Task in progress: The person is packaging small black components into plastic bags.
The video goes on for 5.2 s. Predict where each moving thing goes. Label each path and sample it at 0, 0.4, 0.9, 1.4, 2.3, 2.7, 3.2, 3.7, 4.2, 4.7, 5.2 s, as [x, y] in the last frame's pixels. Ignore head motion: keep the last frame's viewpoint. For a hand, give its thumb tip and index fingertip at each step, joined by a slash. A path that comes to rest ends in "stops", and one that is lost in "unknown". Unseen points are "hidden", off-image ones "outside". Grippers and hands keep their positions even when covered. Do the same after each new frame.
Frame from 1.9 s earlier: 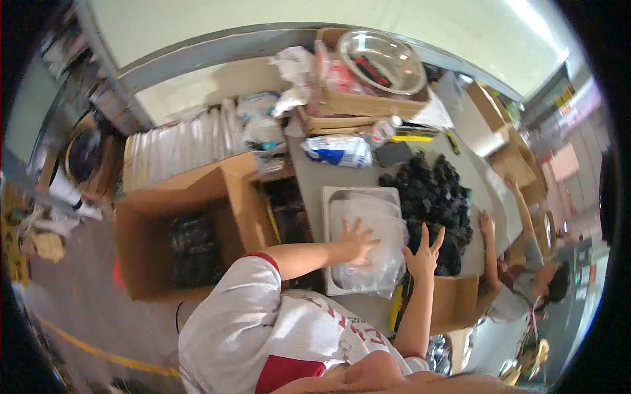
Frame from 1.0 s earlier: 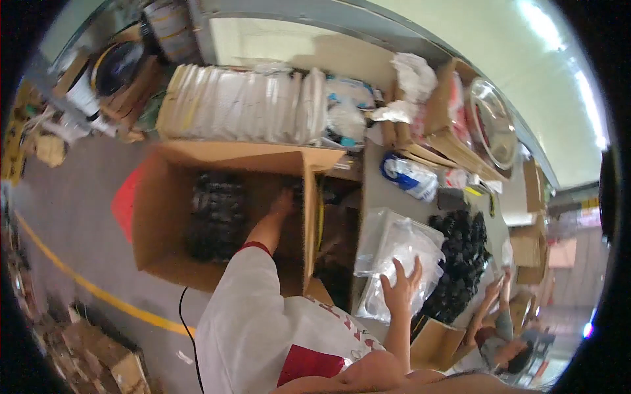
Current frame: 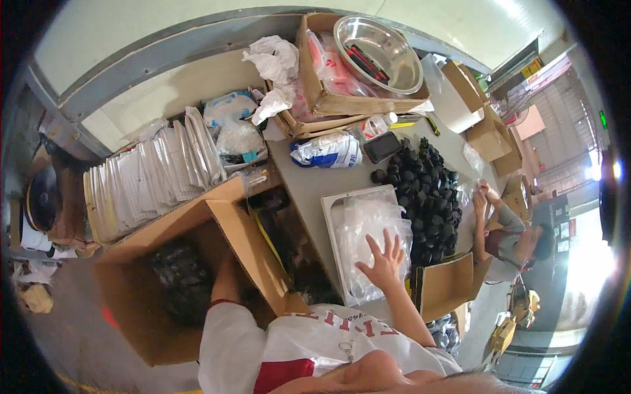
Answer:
clear bag of black components: hidden [195, 281] [363, 269] [384, 259] [389, 253] [392, 247] [404, 244] [417, 237] [418, 238] [417, 245] [417, 248]
left hand: [250, 245]/[246, 241] [180, 286]/[185, 270] [353, 275]/[362, 245] [381, 255]/[380, 241] [385, 238]/[377, 230] [394, 229]/[399, 230] [403, 226]/[405, 226] [421, 217]/[424, 223] [422, 215]/[426, 223] [416, 226]/[417, 229] [418, 228]/[416, 226]
right hand: [361, 264]/[371, 238] [351, 263]/[362, 238] [369, 284]/[379, 259] [398, 274]/[405, 267] [441, 250]/[434, 253] [407, 255]/[406, 256] [420, 259]/[417, 262] [432, 245]/[426, 244] [439, 247]/[426, 250] [428, 258]/[431, 256] [421, 270]/[427, 272]

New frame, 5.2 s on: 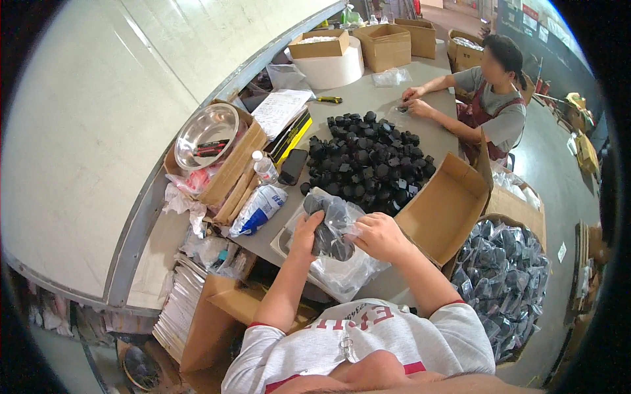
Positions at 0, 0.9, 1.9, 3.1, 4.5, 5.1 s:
clear bag of black components: [333, 225] [345, 234] [340, 254] [348, 298] [376, 124] [360, 110]
left hand: [319, 211]/[326, 208] [328, 219]/[331, 219] [330, 241]/[329, 241] [330, 300]/[327, 299] [270, 260]/[258, 251] [219, 316]/[216, 316]
right hand: [352, 238]/[361, 234] [359, 234]/[360, 232] [344, 252]/[344, 234] [375, 302]/[364, 287] [373, 107]/[384, 102] [366, 100]/[368, 88]

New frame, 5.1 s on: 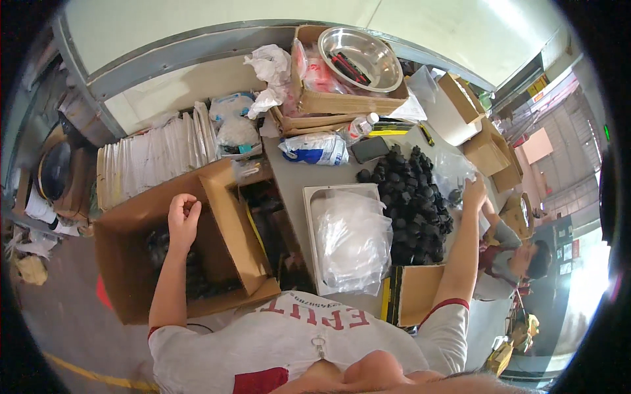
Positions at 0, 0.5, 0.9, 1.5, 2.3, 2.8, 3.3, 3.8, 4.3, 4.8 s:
clear bag of black components: [453, 177] [450, 179] [365, 235] [358, 231] [358, 231] hidden hidden hidden hidden hidden
clear bag of black components: hidden hidden [254, 214] [243, 223] [204, 234] [277, 253] [337, 234] [352, 242] [369, 232] [436, 211]
left hand: [197, 203]/[193, 200] [198, 223]/[194, 220] [239, 255]/[238, 254] [250, 234]/[247, 230] [197, 230]/[195, 227] [277, 212]/[267, 209] [335, 230]/[342, 224] [349, 231]/[352, 226] [366, 212]/[368, 216] [446, 180]/[433, 183]
right hand: [466, 180]/[474, 174] [461, 188]/[464, 188] [354, 279]/[359, 274] [333, 258]/[350, 237] [316, 257]/[317, 240] [293, 250]/[291, 228] [359, 245]/[349, 247] [413, 252]/[400, 253] [409, 255]/[407, 256] [438, 235]/[434, 238]

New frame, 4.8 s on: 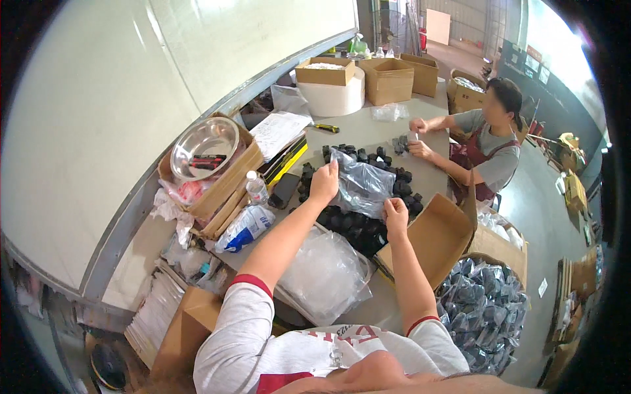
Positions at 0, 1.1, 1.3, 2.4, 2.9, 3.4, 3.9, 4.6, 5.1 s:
clear bag of black components: [362, 185] [315, 268] [315, 268] [315, 268] [315, 268] [315, 268] hidden hidden hidden
clear bag of black components: hidden hidden hidden hidden [281, 365] [234, 335] [286, 287] [294, 283] [291, 284]
left hand: [335, 159]/[335, 171] [289, 248]/[278, 238] [219, 272]/[212, 267] [289, 356]/[290, 351] [276, 363]/[274, 353] [219, 329]/[232, 319] [284, 280]/[288, 274] [276, 274]/[291, 265] [280, 272]/[286, 265]
right hand: [386, 199]/[385, 204] [346, 252]/[351, 234] [309, 284]/[303, 260] [316, 275]/[317, 271] [311, 283]/[311, 280] [274, 326]/[267, 317] [306, 289]/[319, 291] [332, 265]/[339, 265] [316, 300]/[330, 298]

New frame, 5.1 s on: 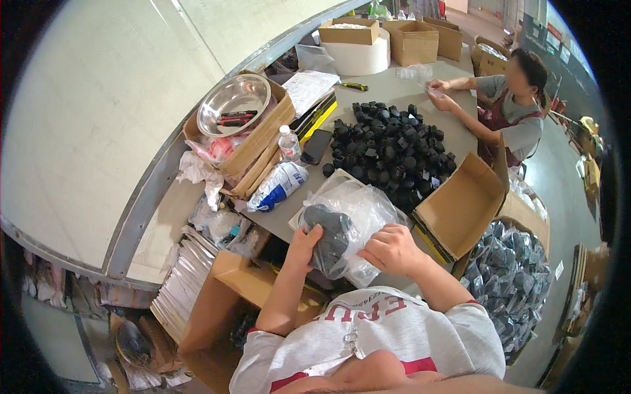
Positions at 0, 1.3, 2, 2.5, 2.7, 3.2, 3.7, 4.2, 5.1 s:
clear bag of black components: [333, 239] [335, 243] [369, 203] [395, 125] [396, 118] [369, 141] [351, 227] hidden hidden
rectangular metal tray: [348, 228] [348, 228] [348, 228] [348, 228] [348, 228] [348, 228] [348, 228] [329, 237] [329, 230]
stack of empty clear plastic bags: [361, 225] [361, 225] [361, 225] [361, 225] [361, 225] [361, 225] [350, 230] [324, 237] [325, 230]
left hand: [320, 227]/[326, 221] [319, 228]/[331, 229] [355, 181]/[359, 184] [392, 96]/[381, 104] [402, 87]/[392, 89] [330, 107]/[331, 119] [370, 232]/[355, 208] [347, 258]/[334, 229] [345, 262]/[334, 235]
right hand: [361, 255]/[376, 252] [373, 248]/[384, 247] [407, 163]/[407, 170] [421, 140]/[422, 143] [415, 151]/[418, 151] [408, 189]/[417, 175] [386, 214]/[395, 195] [369, 220]/[382, 208] [352, 177]/[386, 177]

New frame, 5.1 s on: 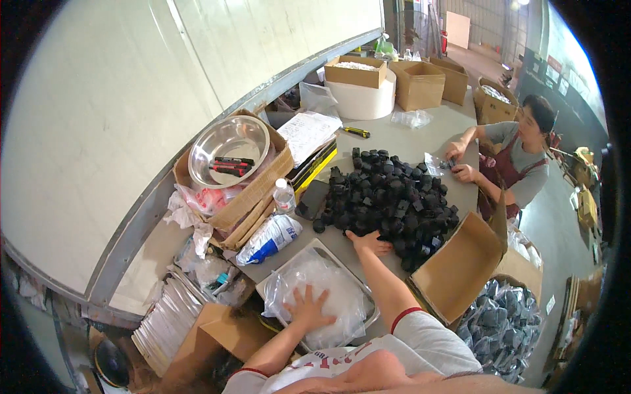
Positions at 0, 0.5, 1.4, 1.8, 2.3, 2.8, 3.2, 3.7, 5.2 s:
clear bag of black components: hidden hidden hidden hidden hidden hidden outside [269, 386] [276, 361]
pile of black plastic components: [391, 204] [394, 188] [398, 187] [399, 186] [389, 189] stops
left hand: [334, 320]/[325, 291] [335, 320]/[324, 294] [333, 315]/[327, 291] [334, 314]/[327, 290] [341, 300]/[333, 275] [225, 344]/[217, 338] [248, 393]/[243, 391] outside/[264, 388] [261, 355]/[268, 322]
right hand: [348, 233]/[383, 233] [354, 204]/[380, 204] [324, 239]/[318, 235] [364, 214]/[364, 208] [323, 294]/[315, 283] [339, 289]/[334, 275] [343, 318]/[339, 308] [333, 372]/[333, 363] [293, 373]/[296, 359]

